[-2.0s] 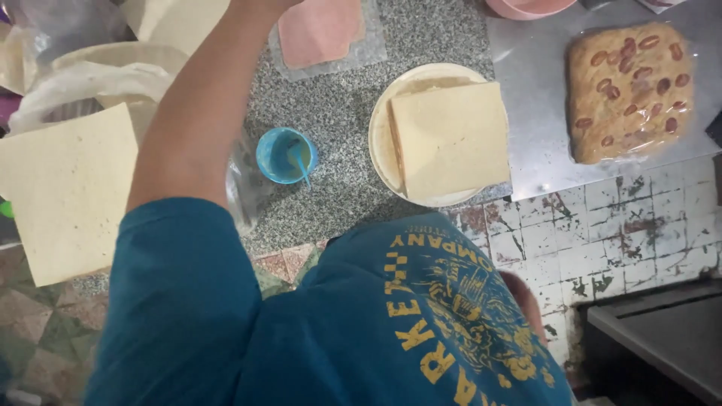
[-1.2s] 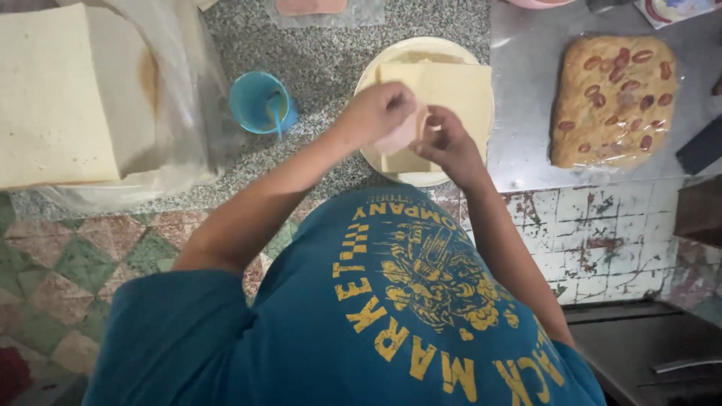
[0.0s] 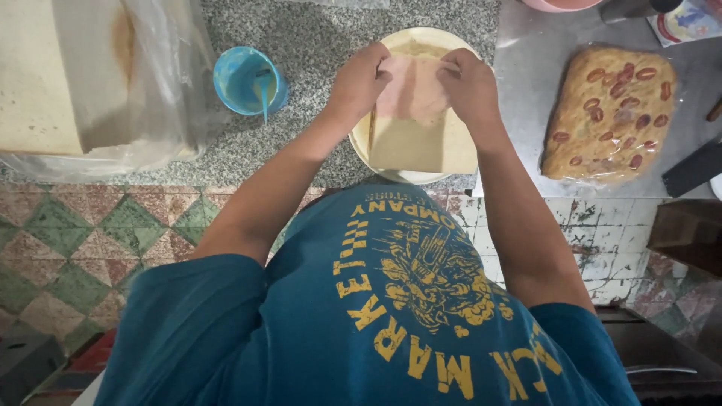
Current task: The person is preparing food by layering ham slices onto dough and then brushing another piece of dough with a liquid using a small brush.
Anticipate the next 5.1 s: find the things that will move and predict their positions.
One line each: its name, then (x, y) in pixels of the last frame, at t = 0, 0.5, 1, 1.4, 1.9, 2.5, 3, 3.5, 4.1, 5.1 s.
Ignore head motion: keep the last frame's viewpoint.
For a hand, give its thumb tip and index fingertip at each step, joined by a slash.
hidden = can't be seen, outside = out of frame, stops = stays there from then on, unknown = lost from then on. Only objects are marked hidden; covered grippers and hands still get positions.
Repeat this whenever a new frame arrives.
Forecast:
ham stack on plastic sheet: outside outside outside outside outside (343, 47) (568, 185) (664, 247) (715, 279) outside
left hand: (386, 72)/(387, 66) (390, 92)/(415, 80) outside outside outside (367, 100)/(377, 96) (500, 200)/(511, 177) (567, 231)/(575, 220) (584, 232)/(583, 223) (579, 183)/(585, 178)
right hand: (446, 74)/(443, 67) (496, 93)/(499, 75) (502, 218)/(506, 212) (476, 255)/(480, 249) (432, 157)/(434, 140) (391, 78)/(377, 62) (574, 186)/(520, 128) (624, 218)/(587, 177) (626, 206)/(583, 175) (662, 217)/(605, 178)

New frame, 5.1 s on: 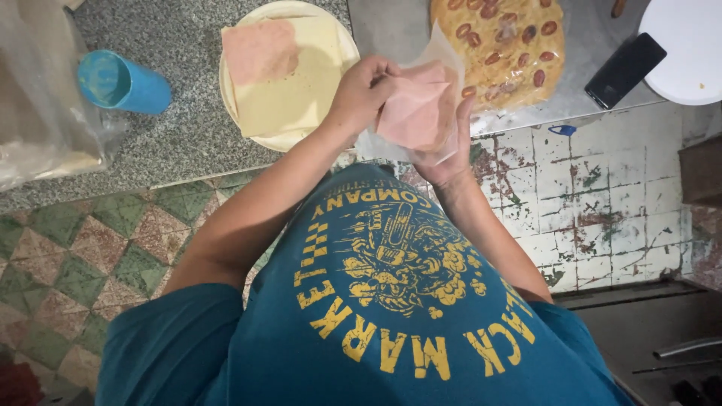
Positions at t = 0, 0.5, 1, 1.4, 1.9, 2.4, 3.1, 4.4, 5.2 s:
ham stack on plastic sheet: (421, 109) (415, 111) (418, 100) (419, 101) (419, 100) (419, 100) (417, 110) (406, 121) (406, 107)
pink ham slice: hidden hidden hidden hidden hidden hidden (411, 123) (413, 99) (300, 115)
left hand: (395, 86)/(400, 80) (415, 150)/(419, 126) (426, 148)/(428, 129) (425, 140)/(422, 133) (427, 141)/(421, 137) (430, 141)/(424, 135) (412, 119)/(414, 112) (404, 89)/(402, 95) (282, 90)/(294, 74)
right hand: (474, 92)/(412, 71) (462, 104)/(406, 94) (463, 107)/(414, 94) (463, 108)/(419, 93) (463, 109)/(415, 94) (465, 108)/(418, 94) (453, 99)/(406, 98) (435, 137)/(438, 122) (326, 121)/(331, 124)

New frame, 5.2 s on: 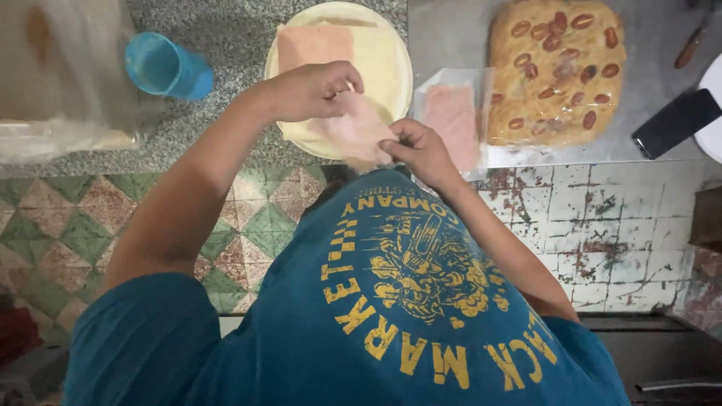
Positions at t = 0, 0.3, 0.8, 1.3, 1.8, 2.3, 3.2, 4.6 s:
pink ham slice: (359, 132) (352, 78) (340, 80) (360, 66) (327, 75) (358, 66) (366, 65) (364, 65)
left hand: (346, 106)/(360, 90) (345, 44)/(342, 42) (346, 41)/(347, 38) (367, 31)/(362, 26) (325, 34)/(325, 30) (362, 28)/(357, 19) (372, 101)/(388, 61) (452, 157)/(463, 149)
right hand: (382, 141)/(386, 144) (365, 98)/(371, 98) (346, 92)/(358, 93) (365, 77)/(370, 75) (339, 94)/(346, 89) (371, 83)/(381, 78) (416, 169)/(421, 159) (460, 164)/(464, 166)

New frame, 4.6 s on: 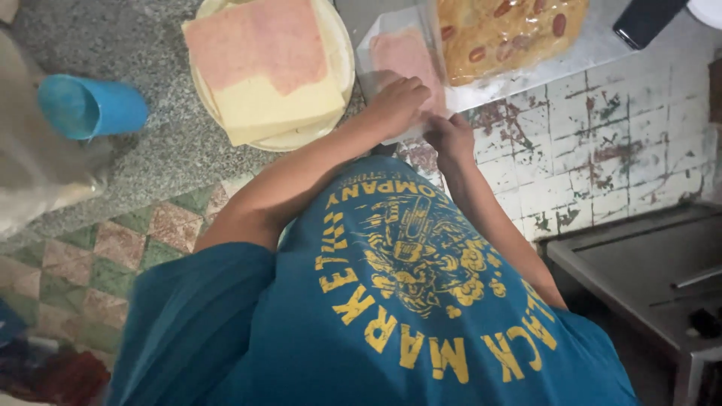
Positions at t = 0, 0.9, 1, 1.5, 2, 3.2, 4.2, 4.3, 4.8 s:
pink ham slice: hidden (417, 92) (418, 87) (378, 62) (270, 96) (216, 86) (190, 68) (205, 82) (224, 100)
left hand: (418, 112)/(427, 100) (417, 97)/(412, 100) (412, 90)/(403, 106) (366, 38)/(366, 43) (252, 69)/(260, 63) (242, 128)/(241, 115) (188, 86)/(193, 92) (202, 105)/(207, 113) (230, 136)/(237, 131)
right hand: (432, 116)/(437, 116) (426, 111)/(433, 105) (430, 115)/(434, 109) (452, 113)/(468, 89) (312, 101)/(318, 96) (261, 80)/(238, 65) (212, 59)/(211, 66) (238, 87)/(230, 87) (247, 122)/(246, 122)

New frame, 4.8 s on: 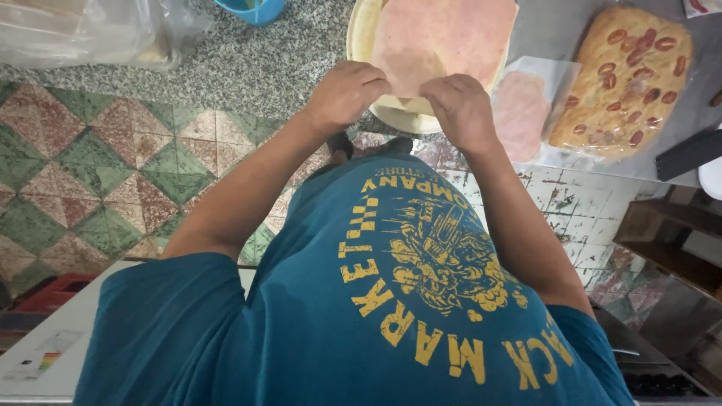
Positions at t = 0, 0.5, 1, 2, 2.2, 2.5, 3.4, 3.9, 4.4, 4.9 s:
ham stack on plastic sheet: (520, 114) (520, 114) (520, 114) (520, 114) (520, 114) (520, 114) (531, 114) (528, 116) (540, 141) (529, 138)
pink ham slice: (408, 59) (403, 68) (407, 65) (418, 74) stops
left hand: (380, 91)/(390, 91) (367, 107)/(387, 102) (384, 90)/(398, 61) (421, 82)/(431, 42) (429, 84)/(438, 47) (461, 116)/(482, 112) (523, 159)/(536, 145) (531, 143)/(523, 150) (525, 104)/(533, 100) (522, 99)/(530, 99)
right hand: (425, 92)/(422, 91) (423, 108)/(415, 105) (440, 145)/(425, 126) (476, 169)/(475, 159) (512, 167)/(513, 155) (535, 161)/(539, 166) (538, 155)/(535, 148) (523, 155)/(526, 147) (544, 165)/(558, 145) (521, 150)/(546, 115)

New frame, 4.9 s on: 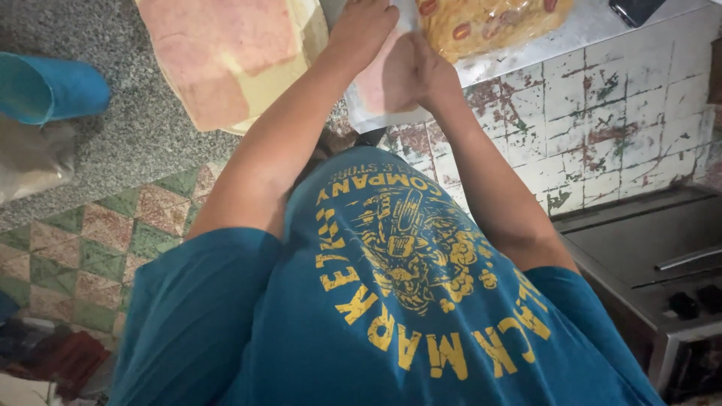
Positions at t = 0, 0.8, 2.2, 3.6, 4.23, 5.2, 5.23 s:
ham stack on plastic sheet: (387, 74) (385, 90) stops
torn piece of ham: hidden (387, 65) (380, 68) (374, 91) (363, 73) (211, 44) (212, 48)
left hand: (375, 31)/(382, 27) (367, 61)/(375, 59) (361, 88)/(378, 79) (377, 63)/(385, 62) (366, 50)/(371, 49) (188, 8)/outside (188, 8)/outside
right hand: (407, 85)/(411, 33) (402, 71)/(400, 63) (391, 80)/(396, 67) (395, 87)/(400, 69) (409, 77)/(406, 72) (504, 71)/(513, 70) (504, 74)/(511, 72)

